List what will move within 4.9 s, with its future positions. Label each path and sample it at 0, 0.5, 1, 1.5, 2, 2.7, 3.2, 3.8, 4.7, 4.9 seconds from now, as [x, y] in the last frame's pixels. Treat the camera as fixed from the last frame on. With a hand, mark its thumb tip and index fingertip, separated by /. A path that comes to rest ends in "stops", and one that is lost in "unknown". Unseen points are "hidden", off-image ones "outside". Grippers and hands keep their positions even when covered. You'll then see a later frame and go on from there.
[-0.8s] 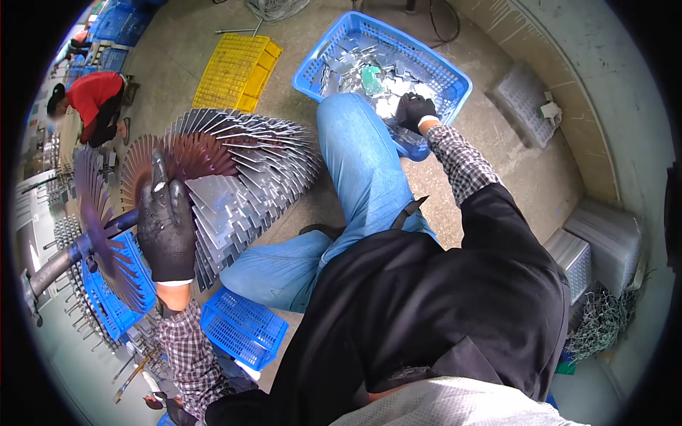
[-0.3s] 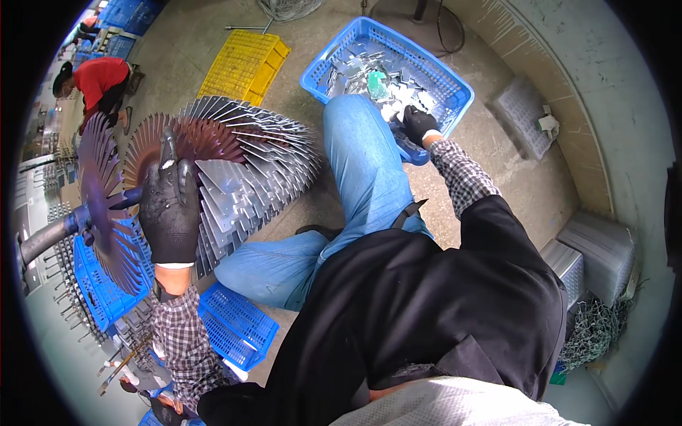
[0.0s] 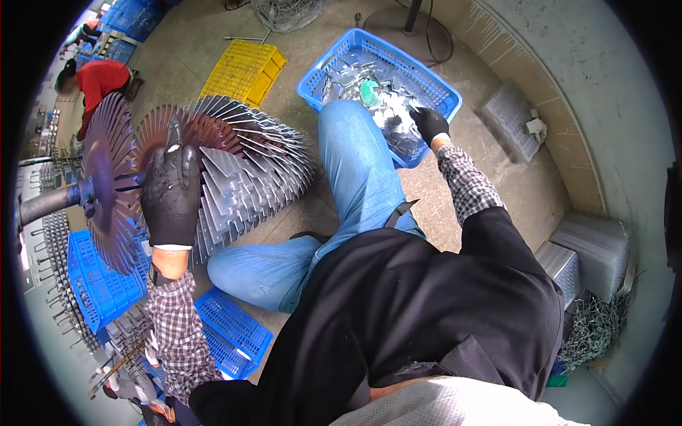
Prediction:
flat silver metal plate: [403, 110] [373, 70] [261, 142] [259, 126] [260, 126] [251, 134] [243, 132] [235, 135] [232, 145] [237, 147]
left hand: [192, 156]/[182, 126] [207, 164]/[188, 131] [237, 175]/[228, 146] [219, 148]/[212, 111] [196, 161]/[187, 127] [192, 153]/[177, 123] [209, 131]/[187, 110] [216, 133]/[191, 105] [216, 130]/[195, 106] [221, 135]/[195, 106]
right hand: [413, 117]/[420, 110] [403, 68]/[388, 62] [288, 122]/[270, 112] [268, 134]/[259, 113] [267, 136]/[274, 139] [259, 146]/[258, 136] [250, 148]/[245, 133] [243, 150]/[227, 132] [249, 156]/[246, 146] [253, 156]/[248, 147]

